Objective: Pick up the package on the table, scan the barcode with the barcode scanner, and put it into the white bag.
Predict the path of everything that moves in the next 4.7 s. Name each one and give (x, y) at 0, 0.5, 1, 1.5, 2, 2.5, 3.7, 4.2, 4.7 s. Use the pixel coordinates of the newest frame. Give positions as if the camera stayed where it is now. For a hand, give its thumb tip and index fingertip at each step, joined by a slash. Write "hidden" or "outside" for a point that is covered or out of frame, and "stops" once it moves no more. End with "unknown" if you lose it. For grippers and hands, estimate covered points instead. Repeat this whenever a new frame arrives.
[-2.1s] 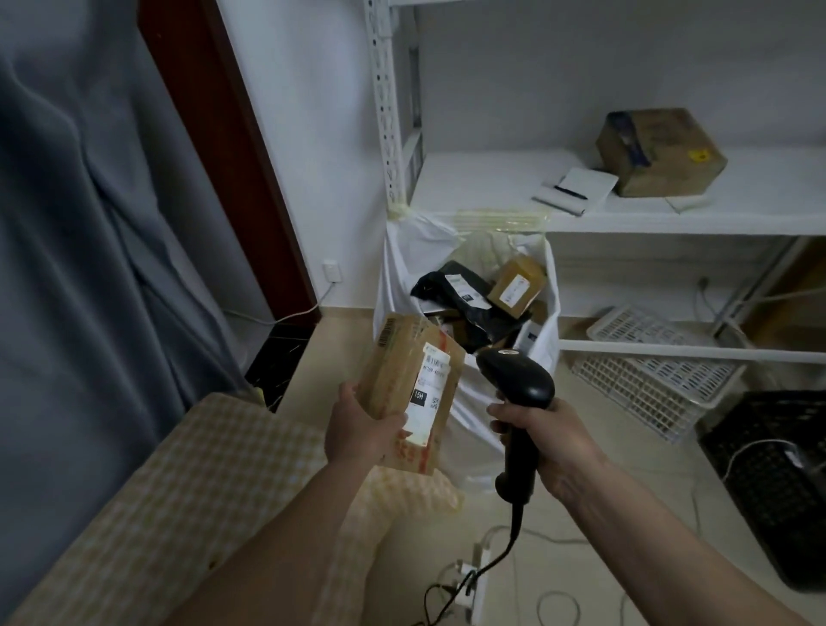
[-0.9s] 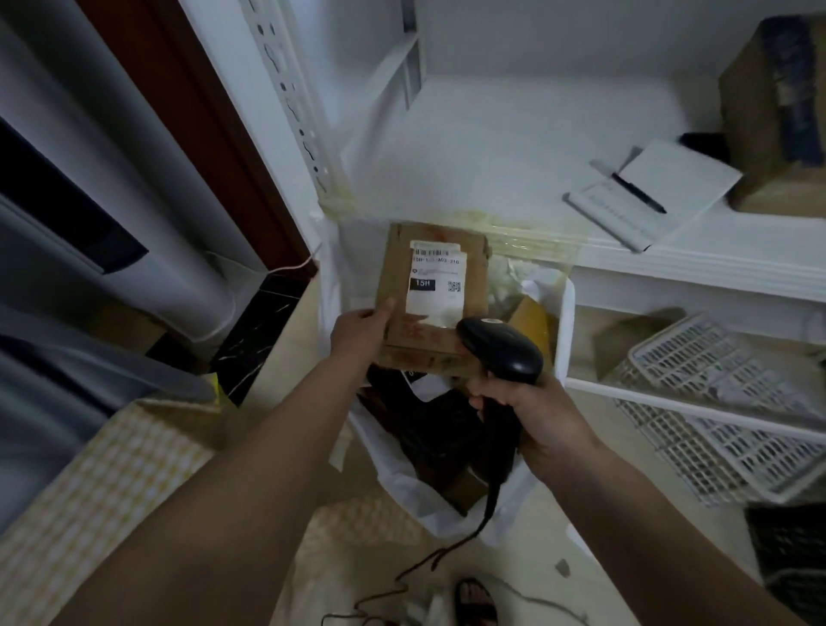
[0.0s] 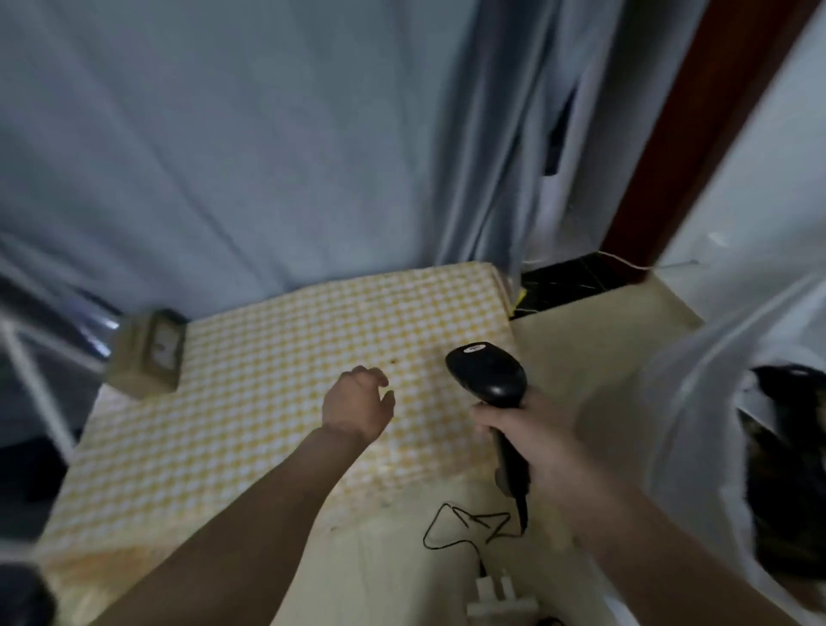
cardboard box marked 3-1-13: (147, 352) (147, 352) (147, 352) (147, 352) (147, 352) (145, 352) (58, 261) (25, 240) (42, 236)
black corded barcode scanner: (498, 403) (137, 483) (54, 462) (88, 345) (130, 329) (135, 349) outside outside outside
left hand: (392, 387)/(387, 377) (25, 540)/(33, 526) outside (45, 396)/(37, 387) (104, 357)/(87, 355) (146, 355)/(101, 348) outside/(4, 260) outside outside
right hand: (469, 415)/(475, 415) (107, 515)/(122, 502) (28, 488)/(39, 482) (71, 357)/(75, 356) (109, 335)/(122, 337) (118, 353)/(128, 354) outside outside outside

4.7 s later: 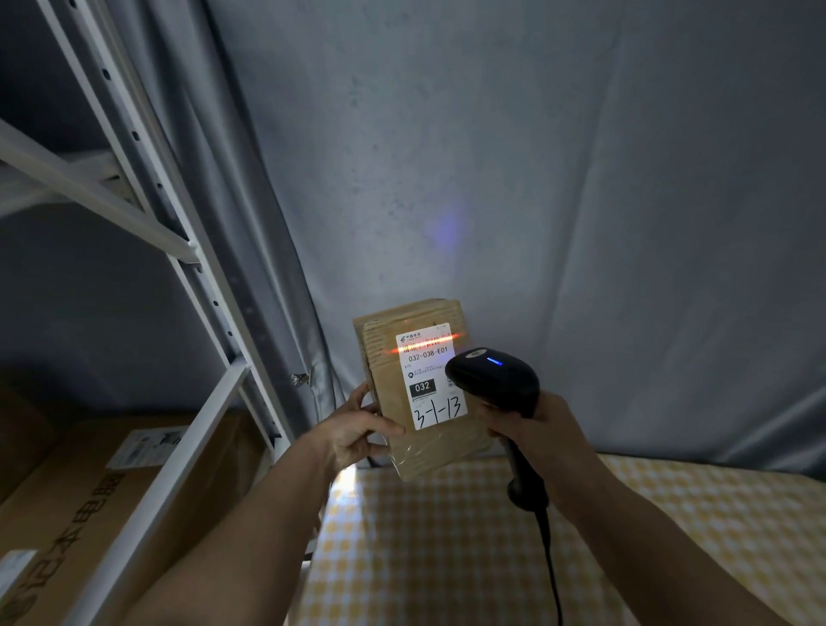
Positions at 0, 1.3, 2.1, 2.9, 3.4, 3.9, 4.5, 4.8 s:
cardboard box marked 3-1-13: (422, 387) (554, 485) hidden hidden hidden hidden hidden hidden
black corded barcode scanner: (506, 410) (689, 584) hidden hidden hidden hidden hidden outside
left hand: (403, 441)/(388, 382) (536, 500)/(530, 480) outside unknown
right hand: (480, 412)/(480, 410) (645, 559)/(658, 560) unknown

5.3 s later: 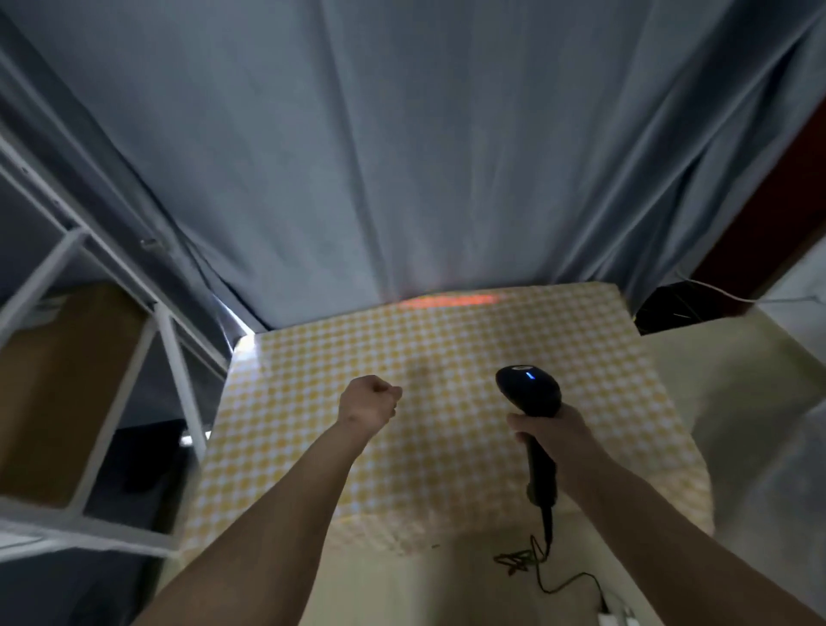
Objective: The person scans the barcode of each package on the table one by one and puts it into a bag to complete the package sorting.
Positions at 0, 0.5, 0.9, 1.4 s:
black corded barcode scanner: (534, 416) (514, 368) (553, 331) (534, 355)
left hand: (397, 391)/(397, 399) (399, 350)/(401, 354) (444, 318)/(445, 320) (427, 350)/(430, 345)
right hand: (508, 425)/(515, 423) (503, 395)/(502, 382) (536, 340)/(553, 329) (524, 366)/(540, 358)

